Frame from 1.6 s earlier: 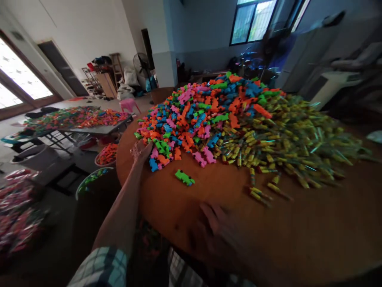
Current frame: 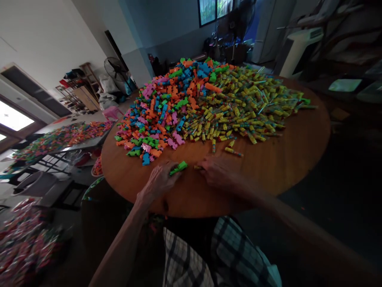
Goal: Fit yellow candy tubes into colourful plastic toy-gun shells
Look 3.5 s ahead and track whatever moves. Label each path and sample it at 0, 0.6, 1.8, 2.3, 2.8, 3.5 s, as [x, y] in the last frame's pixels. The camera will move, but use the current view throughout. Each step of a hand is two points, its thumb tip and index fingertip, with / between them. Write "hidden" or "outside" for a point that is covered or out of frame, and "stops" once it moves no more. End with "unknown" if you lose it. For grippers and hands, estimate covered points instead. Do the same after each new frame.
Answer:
green toy-gun shell: [178, 167] [182, 168] [185, 169] [190, 171] [150, 189] hidden
yellow candy tube: [198, 167] [193, 164] hidden hidden [159, 179] hidden
left hand: [181, 171]/[181, 168] [182, 170]/[185, 167] [181, 170]/[183, 170] [182, 170]/[181, 172] [146, 192]/[148, 192] [155, 154]/[162, 151]
right hand: [203, 170]/[200, 170] [198, 166]/[193, 165] [196, 170]/[192, 171] [198, 173]/[192, 172] [208, 166]/[205, 160] [207, 167]/[201, 165]

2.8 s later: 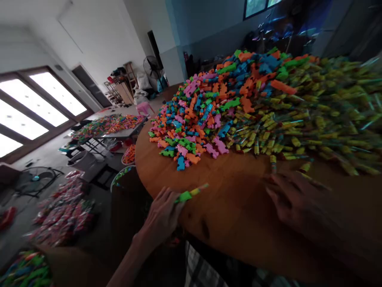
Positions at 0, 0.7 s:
orange toy-gun shell: [193, 159] [201, 156]
left hand: [183, 202]/[185, 202] [196, 159]/[203, 157]
right hand: [267, 190]/[261, 180] [266, 191]/[255, 185]

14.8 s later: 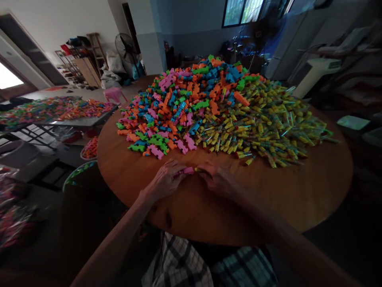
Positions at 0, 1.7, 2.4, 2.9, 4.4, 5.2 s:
pink toy-gun shell: [182, 147] hidden [166, 165] [177, 169] [101, 201] hidden
pink toy-gun shell: [190, 142] [190, 142] [190, 142] [190, 142] hidden [191, 164]
yellow candy tube: hidden hidden hidden [187, 169] [112, 184] hidden
left hand: [185, 173]/[188, 172] [124, 178]/[126, 164] [162, 167]/[163, 164] [177, 174]/[179, 170] [155, 175]/[156, 164] [181, 168]/[185, 171]

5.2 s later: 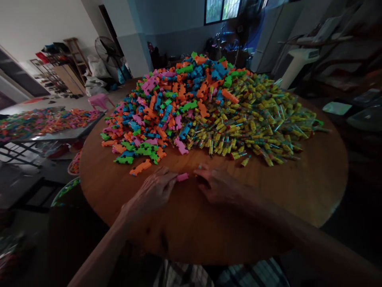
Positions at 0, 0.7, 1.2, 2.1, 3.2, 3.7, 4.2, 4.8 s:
pink toy-gun shell: [182, 177] [181, 173] [181, 172] [179, 175] [91, 211] stops
pink toy-gun shell: [181, 146] [181, 146] [181, 146] [181, 146] [184, 161] stops
orange toy-gun shell: [141, 167] [141, 167] [141, 167] [141, 167] [147, 165] [176, 176] [179, 180] [181, 181]
yellow candy tube: [195, 175] hidden hidden hidden [92, 189] stops
yellow candy tube: hidden hidden hidden hidden hidden hidden [234, 178] [224, 232]
left hand: [174, 179]/[178, 181] [177, 177]/[179, 177] [178, 176]/[182, 173] [172, 181]/[178, 172] [144, 170]/[146, 164] [172, 176]/[173, 181] [177, 182]/[176, 184] [176, 185]/[178, 185]
right hand: [201, 180]/[195, 177] [195, 178]/[187, 174] [194, 177]/[188, 175] [195, 184]/[185, 179] [198, 163]/[200, 162] [211, 164]/[207, 156] [202, 183]/[195, 183] [194, 183]/[189, 184]

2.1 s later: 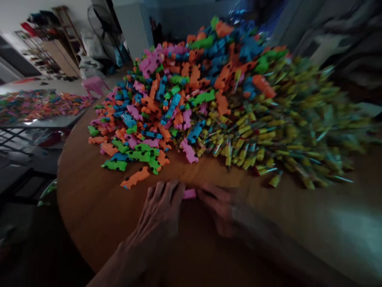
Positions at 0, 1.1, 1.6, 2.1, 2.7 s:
pink toy-gun shell: [189, 194] [63, 247] stops
pink toy-gun shell: [189, 151] [197, 176] stops
orange toy-gun shell: [135, 178] [145, 175] [185, 197] [188, 201] [191, 203]
yellow candy tube: hidden hidden hidden [268, 207] outside
left hand: [178, 199]/[186, 186] [142, 181]/[145, 172] [180, 197]/[179, 201] [185, 204]/[184, 203] [184, 207]/[186, 205]
right hand: [208, 204]/[194, 195] [214, 177]/[215, 174] [231, 180]/[224, 166] [219, 207]/[209, 204] [208, 207]/[200, 205]

